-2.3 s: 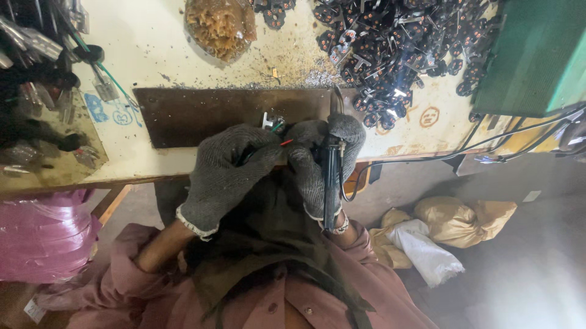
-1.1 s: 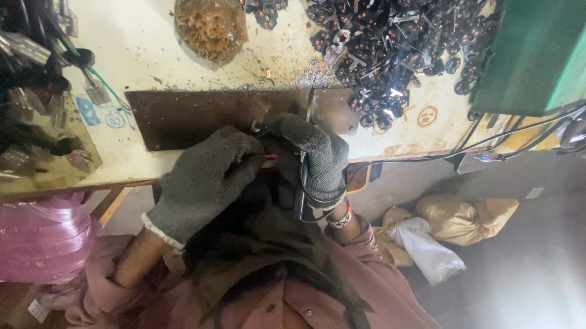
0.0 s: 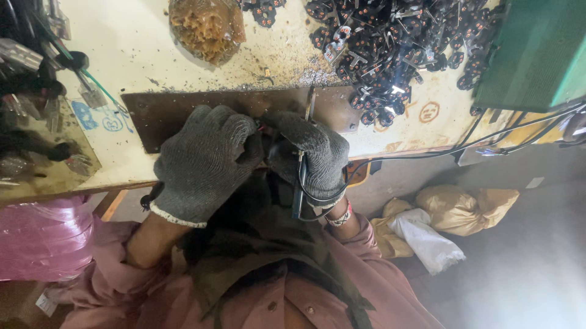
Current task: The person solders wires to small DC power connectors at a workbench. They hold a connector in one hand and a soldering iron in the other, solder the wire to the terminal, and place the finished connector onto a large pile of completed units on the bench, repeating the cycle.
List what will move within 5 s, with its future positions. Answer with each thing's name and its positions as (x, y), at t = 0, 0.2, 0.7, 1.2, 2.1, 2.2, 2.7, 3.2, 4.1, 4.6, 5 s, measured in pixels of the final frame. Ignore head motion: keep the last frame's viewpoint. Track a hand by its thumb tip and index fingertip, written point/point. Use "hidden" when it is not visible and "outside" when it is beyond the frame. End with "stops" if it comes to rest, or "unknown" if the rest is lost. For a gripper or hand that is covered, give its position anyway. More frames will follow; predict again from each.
soldering iron: (303, 155) (303, 155) (307, 180) (309, 182) (305, 183) (301, 182) (307, 185) (349, 185) (327, 94) (322, 153) (308, 158)
black cable with red and green leads: (251, 139) (251, 138) (251, 137) (255, 137) (256, 137) (256, 137) (257, 138) (216, 136) (226, 128) stops
small round black connector: (262, 125) (264, 125) (261, 125) (262, 126) (264, 128) (264, 126) (265, 128) (225, 125) (235, 118) stops
left hand: (254, 137)/(248, 131) (253, 136)/(248, 132) (253, 134)/(247, 133) (258, 149)/(254, 132) (256, 146)/(253, 133) (257, 144)/(253, 132) (257, 148)/(252, 134) (226, 133)/(220, 132) (224, 125)/(224, 129) (225, 127)/(223, 129) (229, 129)/(225, 132)
right hand: (265, 146)/(271, 114) (270, 145)/(278, 121) (284, 179)/(289, 165) (287, 180)/(291, 163) (280, 178)/(286, 168) (280, 177)/(283, 165) (287, 172)/(289, 164) (310, 156)/(319, 148) (319, 79)/(332, 61) (294, 122)/(317, 111) (296, 127)/(293, 105)

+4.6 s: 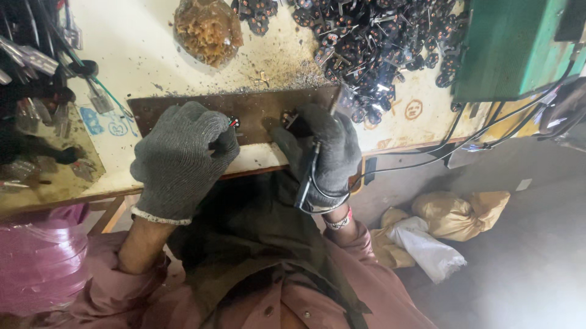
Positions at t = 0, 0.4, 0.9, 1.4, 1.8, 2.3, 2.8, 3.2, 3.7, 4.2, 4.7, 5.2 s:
soldering iron: (317, 151) (304, 155) (324, 151) (329, 145) (329, 144) (328, 142) (322, 179) (359, 157) (324, 165) (330, 159) (321, 165) (315, 164)
black cable with red and green leads: (226, 131) (228, 130) (258, 135) (215, 159) hidden hidden hidden hidden hidden hidden hidden hidden
small round black connector: (234, 122) (235, 124) (265, 128) (265, 145) hidden hidden hidden hidden hidden hidden hidden hidden
small round black connector: (289, 119) (286, 113) (283, 105) stops
black cable with red and black leads: hidden hidden hidden hidden hidden hidden (259, 154) (303, 162) (276, 169) (264, 163) (233, 165) (241, 162)
black cable with metal terminals: hidden hidden hidden hidden hidden (18, 136) (18, 136) (70, 142) (84, 90) outside stops
left hand: (223, 131)/(222, 132) (227, 133)/(224, 135) (258, 141)/(251, 139) (214, 166)/(208, 144) (329, 116)/(347, 63) (91, 85)/(61, 48) (261, 161)/(259, 127) (145, 161)/(119, 164) (107, 140)/(74, 139) (247, 180)/(245, 166) (244, 172)/(240, 159) (246, 167)/(240, 153)
right hand: (288, 124)/(309, 111) (291, 127)/(287, 106) (301, 132)/(298, 137) (293, 127)/(304, 114) (308, 135)/(326, 122) (308, 122)/(316, 114) (318, 152)/(303, 120) (340, 134)/(319, 138) (306, 148)/(316, 135) (286, 136)/(285, 148) (292, 152)/(292, 148) (268, 165)/(282, 148)

